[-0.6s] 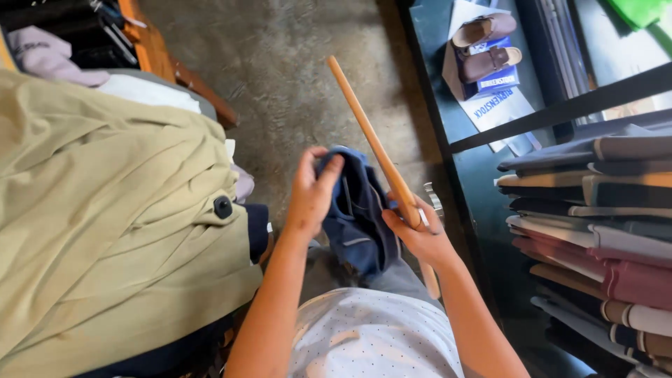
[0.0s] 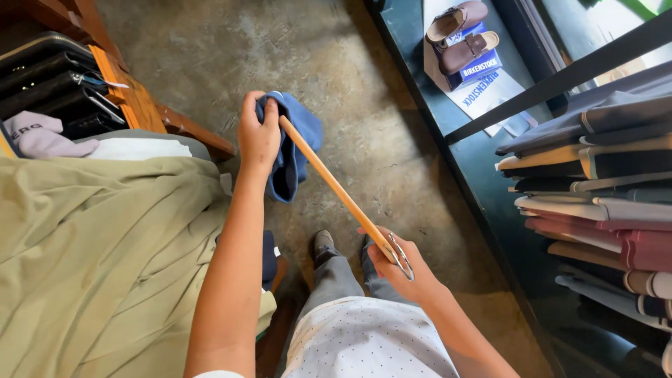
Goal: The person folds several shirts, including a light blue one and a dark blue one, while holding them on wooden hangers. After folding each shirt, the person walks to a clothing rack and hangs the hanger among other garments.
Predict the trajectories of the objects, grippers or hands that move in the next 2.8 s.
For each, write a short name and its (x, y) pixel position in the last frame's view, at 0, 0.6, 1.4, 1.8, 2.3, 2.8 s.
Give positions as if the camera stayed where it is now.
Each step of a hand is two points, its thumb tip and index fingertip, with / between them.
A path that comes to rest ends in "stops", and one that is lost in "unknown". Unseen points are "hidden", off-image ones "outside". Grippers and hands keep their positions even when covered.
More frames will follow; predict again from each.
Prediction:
blue shirt with white trim: (294, 142) (295, 145) (349, 197) (348, 213) (353, 250) (301, 225)
wooden hanger: (373, 233) (362, 220) (409, 255) (420, 252) (358, 233) (296, 228)
left hand: (272, 100)/(269, 98) (313, 180)/(306, 165) (324, 179)/(331, 140) (298, 214)/(317, 155) (312, 233)/(307, 223) (263, 254)/(257, 241)
right hand: (377, 256)/(361, 233) (348, 232)/(340, 216) (385, 261)/(381, 246) (405, 265)/(392, 249) (415, 243)/(421, 234) (404, 183)/(387, 182)

